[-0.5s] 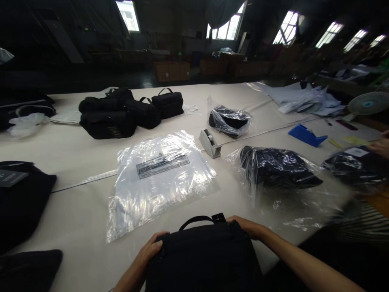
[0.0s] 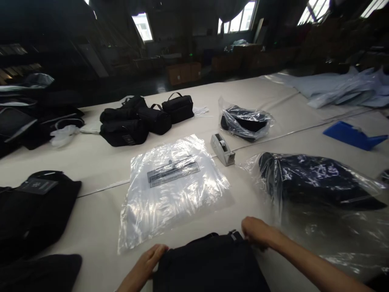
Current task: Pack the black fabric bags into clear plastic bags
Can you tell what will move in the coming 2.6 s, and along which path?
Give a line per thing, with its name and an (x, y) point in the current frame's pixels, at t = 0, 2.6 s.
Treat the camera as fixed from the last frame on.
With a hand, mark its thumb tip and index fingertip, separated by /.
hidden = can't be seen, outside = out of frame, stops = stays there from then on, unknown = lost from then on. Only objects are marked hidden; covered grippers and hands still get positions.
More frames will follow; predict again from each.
clear plastic bag: (172, 185) (181, 188)
left hand: (161, 243)/(164, 248) (184, 208)/(185, 210)
right hand: (242, 236)/(246, 240) (191, 203)/(198, 208)

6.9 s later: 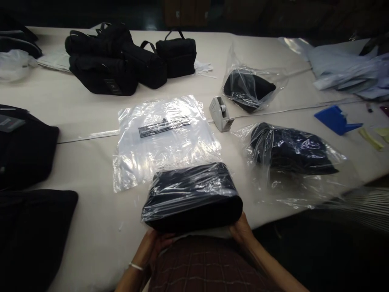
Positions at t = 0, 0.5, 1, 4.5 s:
black fabric bag with handle: (192, 200) (176, 192) (188, 194) (279, 139)
clear plastic bag: (192, 193) (175, 184) (188, 187) (270, 148)
right hand: (228, 201)/(223, 200) (219, 190)/(219, 191) (215, 212)/(214, 212) (306, 159)/(308, 155)

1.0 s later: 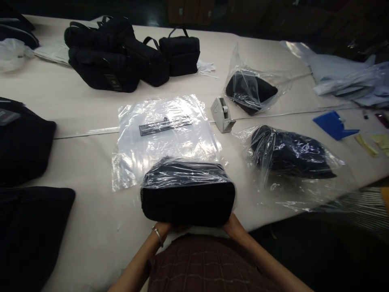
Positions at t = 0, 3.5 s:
black fabric bag with handle: (188, 195) (279, 142)
clear plastic bag: (188, 187) (270, 150)
left hand: (178, 213)/(178, 213) (265, 158)/(259, 158)
right hand: (215, 213)/(214, 213) (304, 163)/(306, 158)

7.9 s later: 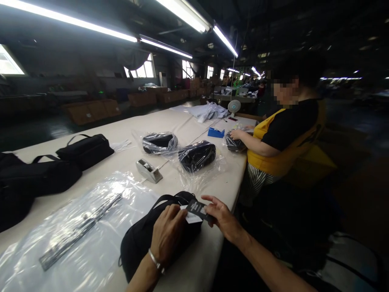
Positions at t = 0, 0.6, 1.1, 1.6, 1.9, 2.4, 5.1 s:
black fabric bag with handle: (159, 234) (164, 230) (164, 225) (163, 223) (163, 220) (164, 221) (160, 256)
left hand: (183, 214)/(187, 213) (181, 199)/(185, 199) (175, 195)/(180, 198) (180, 198)/(183, 197) (177, 177)/(177, 181) (177, 176)/(176, 181) unknown
right hand: (204, 207)/(201, 199) (194, 174)/(194, 176) (189, 174)/(189, 175) (192, 185)/(191, 183) (198, 178)/(197, 179) (193, 172)/(193, 173) (185, 227)/(185, 205)

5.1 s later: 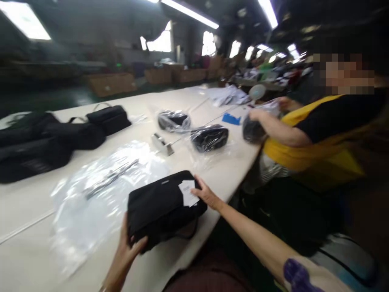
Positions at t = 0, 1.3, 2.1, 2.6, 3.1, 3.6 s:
black fabric bag with handle: (167, 207) (156, 213) (162, 217) (191, 199) (178, 210) (178, 217)
right hand: (189, 190)/(190, 176) (189, 197)/(187, 186) (191, 206)/(185, 193) unknown

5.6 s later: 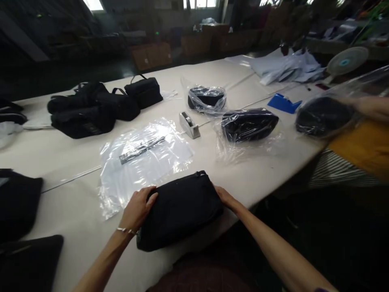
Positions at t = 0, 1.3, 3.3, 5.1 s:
black fabric bag with handle: (180, 211) (182, 193) (185, 217) hidden
left hand: (157, 193)/(157, 187) (142, 173)/(142, 175) (118, 180)/(120, 185) unknown
right hand: (208, 185)/(206, 190) (185, 177)/(181, 169) (203, 144)/(207, 146) unknown

